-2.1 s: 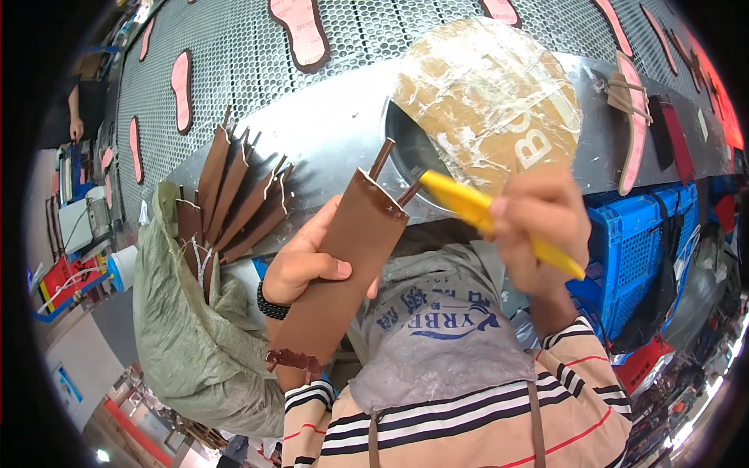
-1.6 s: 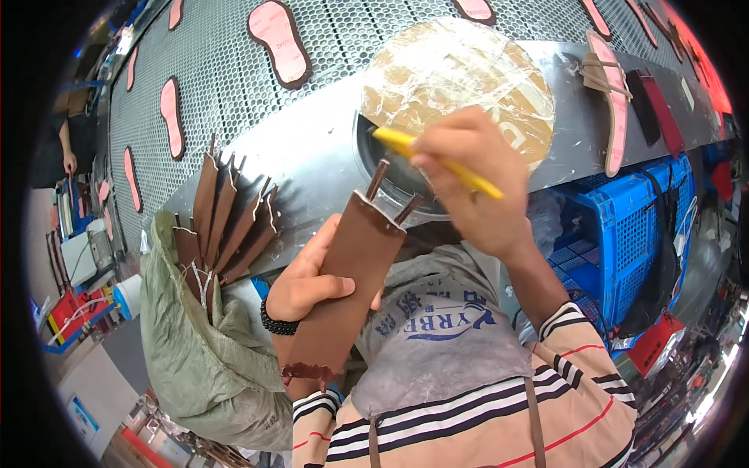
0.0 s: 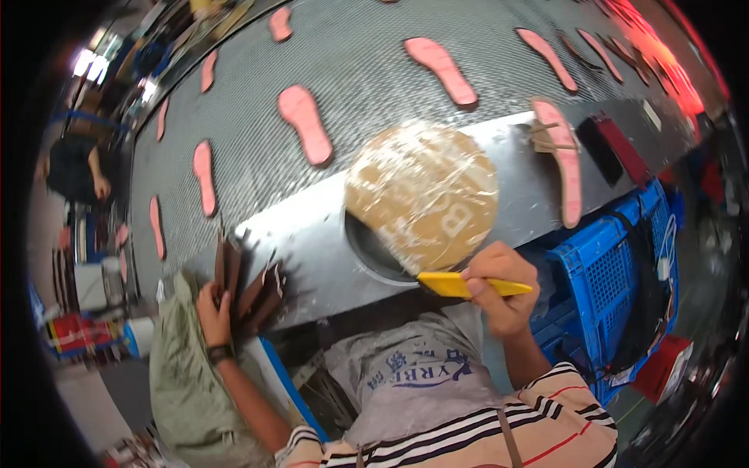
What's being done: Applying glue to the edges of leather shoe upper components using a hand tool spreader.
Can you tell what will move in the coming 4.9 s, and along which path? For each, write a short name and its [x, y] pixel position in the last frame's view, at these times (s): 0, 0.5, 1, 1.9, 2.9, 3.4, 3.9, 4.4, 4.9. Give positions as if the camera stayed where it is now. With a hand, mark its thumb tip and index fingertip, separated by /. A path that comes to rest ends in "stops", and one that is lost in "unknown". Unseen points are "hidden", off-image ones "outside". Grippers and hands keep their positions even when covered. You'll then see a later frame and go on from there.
yellow glue brush: [473, 285] [479, 276] [408, 263] [390, 299] [411, 273] [419, 262] [426, 262] [408, 265] [421, 267]
brown leather upper piece: [222, 275] [161, 289] [241, 315] [265, 299] [289, 286] [300, 289] [308, 303] [243, 285] [290, 304]
left hand: [225, 296]/[215, 284] [180, 284]/[176, 279] [246, 304]/[276, 271] [304, 294]/[308, 278] [325, 261]/[309, 244] [303, 282]/[309, 259] [312, 289]/[314, 268] [238, 290]/[252, 256] [295, 294]/[319, 271]
right hand: [471, 279]/[471, 275] [491, 264]/[488, 259] [403, 262]/[405, 255] [380, 309]/[380, 286] [413, 263]/[413, 259] [410, 248]/[409, 246] [415, 257]/[416, 251] [403, 265]/[405, 255] [417, 256]/[418, 253]

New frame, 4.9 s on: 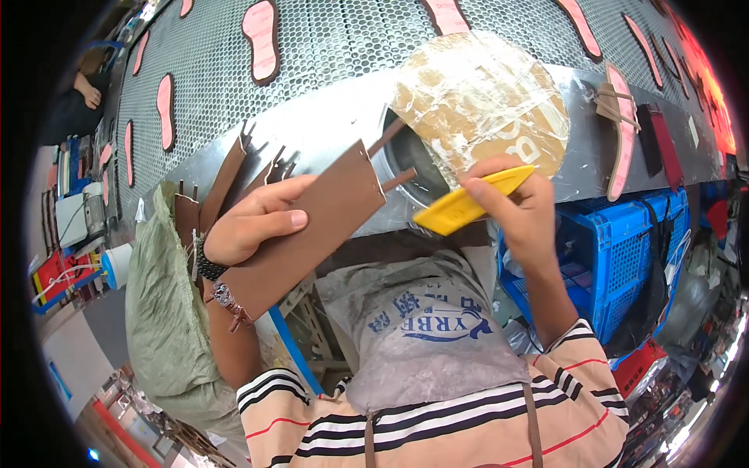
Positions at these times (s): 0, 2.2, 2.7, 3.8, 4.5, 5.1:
yellow glue brush: [473, 200] [489, 214] [525, 197] [610, 233] [415, 363] [477, 205]
brown leather upper piece: [302, 232] [347, 230] [368, 228] [687, 63] hidden hidden
brown leather upper piece: [222, 187] [222, 187] [222, 187] hidden [197, 165] [340, 318]
left hand: [303, 215]/[335, 186] [345, 221]/[376, 179] [359, 216]/[387, 174] outside [183, 173]/[181, 167] [360, 352]/[398, 332]
right hand: [470, 186]/[470, 182] [491, 191]/[501, 185] [508, 183]/[520, 175] [610, 227]/[613, 227] [414, 411]/[380, 407] [462, 206]/[464, 193]

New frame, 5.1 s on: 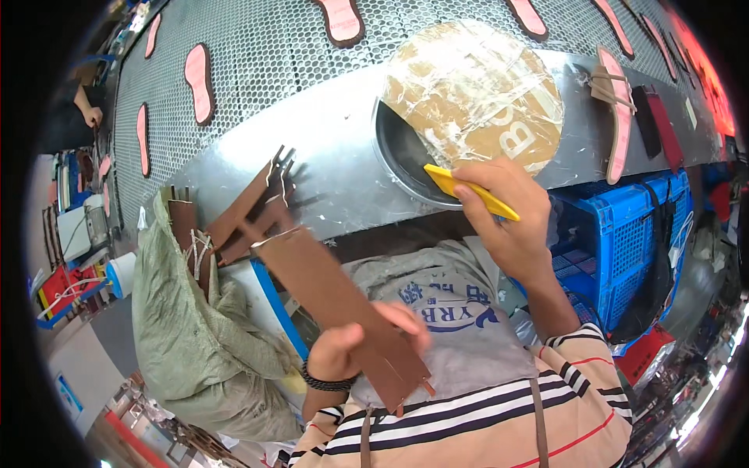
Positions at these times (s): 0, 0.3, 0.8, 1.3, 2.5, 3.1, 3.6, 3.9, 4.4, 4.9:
yellow glue brush: [470, 192] [445, 191] [457, 181] [420, 207] [488, 166] [483, 147] [446, 186] [456, 174] [434, 212] [466, 243]
brown leather upper piece: [342, 314] [281, 298] [278, 251] [284, 245] [303, 216] [311, 205] [241, 202] [302, 237] [326, 265] [313, 250]
left hand: [362, 346]/[399, 324] [319, 293]/[327, 262] [304, 216]/[298, 194] [320, 211]/[316, 193] [341, 172]/[333, 155] [322, 171]/[345, 155] [252, 170]/[276, 150] [309, 255]/[346, 226] [334, 275]/[364, 251] [321, 264]/[361, 236]
right hand: [456, 194]/[457, 181] [441, 191]/[442, 177] [451, 180]/[450, 170] [408, 224]/[407, 194] [472, 164]/[483, 152] [468, 143]/[473, 134] [436, 186]/[442, 174] [447, 172]/[450, 164] [433, 229]/[430, 203] [477, 267]/[465, 246]

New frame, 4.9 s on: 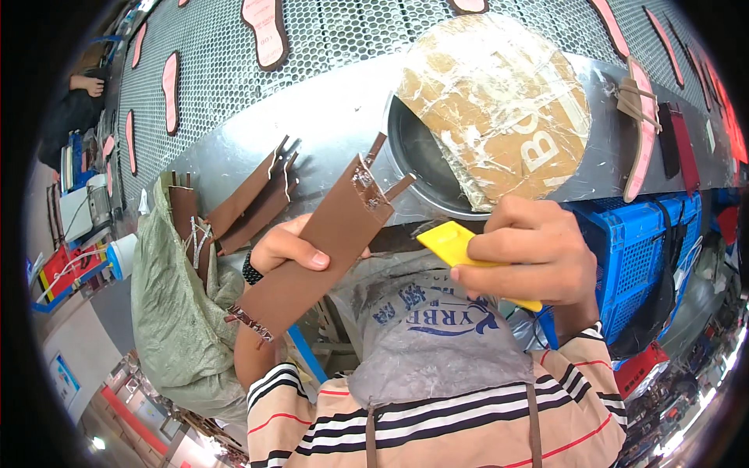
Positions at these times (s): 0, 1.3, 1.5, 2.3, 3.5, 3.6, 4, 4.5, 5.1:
yellow glue brush: [477, 263] [525, 190] [510, 245] [661, 191] [595, 220] [590, 225] [498, 196] [459, 189] [468, 189]
brown leather upper piece: [316, 252] [373, 283] [375, 280] [695, 143] [688, 58] stops
brown leather upper piece: [243, 197] [243, 197] [243, 197] hidden [229, 173] [216, 161] [192, 270] [326, 315] [282, 238]
left hand: [323, 269]/[366, 238] [369, 290]/[391, 236] [366, 288]/[391, 234] [525, 114]/[522, 103] [225, 195]/[221, 186] [216, 190]/[217, 184] [187, 320]/[203, 217] [365, 323]/[381, 311] [299, 217]/[326, 205]
right hand: [486, 288]/[476, 269] [524, 187]/[540, 176] [517, 217]/[519, 218] [662, 193]/[663, 187] [636, 228]/[631, 209] [627, 226]/[622, 208] [495, 190]/[498, 185] [451, 184]/[455, 178] [459, 182]/[463, 177]

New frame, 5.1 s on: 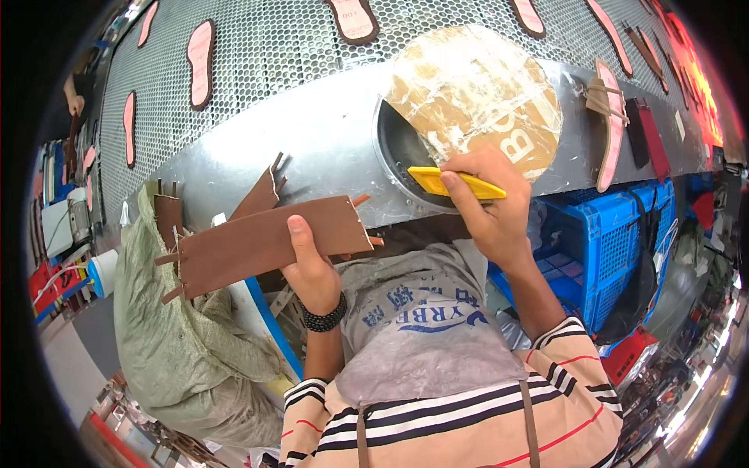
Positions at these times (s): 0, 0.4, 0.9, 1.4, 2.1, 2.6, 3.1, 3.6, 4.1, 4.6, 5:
yellow glue brush: [455, 184] [463, 190] [431, 256] [474, 204] [451, 212] [448, 187] [483, 182] [455, 240] [476, 209] [505, 171] [500, 162]
brown leather upper piece: [272, 242] [271, 241] [273, 243] [276, 264] [299, 259] [236, 261] [320, 268] [332, 282] [349, 263] [355, 261] [364, 265]
left hand: [290, 218]/[316, 208] [300, 209]/[335, 204] [306, 202]/[333, 196] [292, 208]/[314, 193] [302, 219]/[300, 201] [204, 241]/[257, 213] [332, 266]/[364, 246] [343, 281]/[373, 253] [363, 258]/[384, 231] [370, 257]/[390, 224] [379, 271]/[392, 227]
right hand: [446, 177]/[450, 173] [455, 184]/[457, 176] [429, 276]/[425, 257] [456, 203]/[465, 196] [434, 189]/[440, 180] [440, 183]/[446, 178] [476, 176]/[476, 165] [453, 279]/[447, 251] [473, 203]/[471, 192] [488, 166]/[493, 159] [484, 151]/[488, 147]

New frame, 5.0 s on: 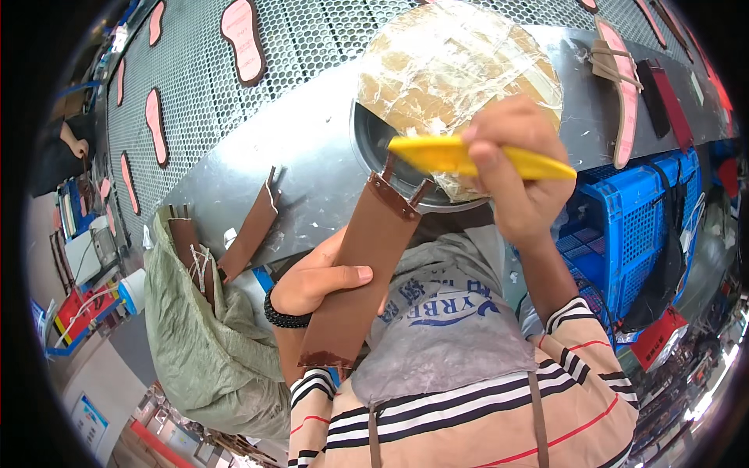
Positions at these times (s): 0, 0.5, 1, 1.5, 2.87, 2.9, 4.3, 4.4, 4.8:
yellow glue brush: [480, 158] [624, 166] [657, 195] [599, 182] [437, 179] [437, 179] [474, 185] [458, 201] [454, 173]
brown leather upper piece: [360, 269] [423, 103] hidden hidden hidden hidden hidden hidden hidden
brown leather upper piece: [249, 232] [248, 234] [246, 237] [245, 239] [267, 260] [269, 259] [277, 227] [274, 225] [285, 234]
left hand: [374, 275]/[391, 226] [398, 49]/[435, 68] unknown
right hand: [460, 148]/[464, 142] [637, 165]/[634, 158] [666, 199]/[661, 193] [599, 169]/[601, 167] [429, 178]/[433, 171] [429, 177]/[434, 170] [449, 209]/[455, 190] [443, 197]/[449, 187] [442, 170]/[449, 162]

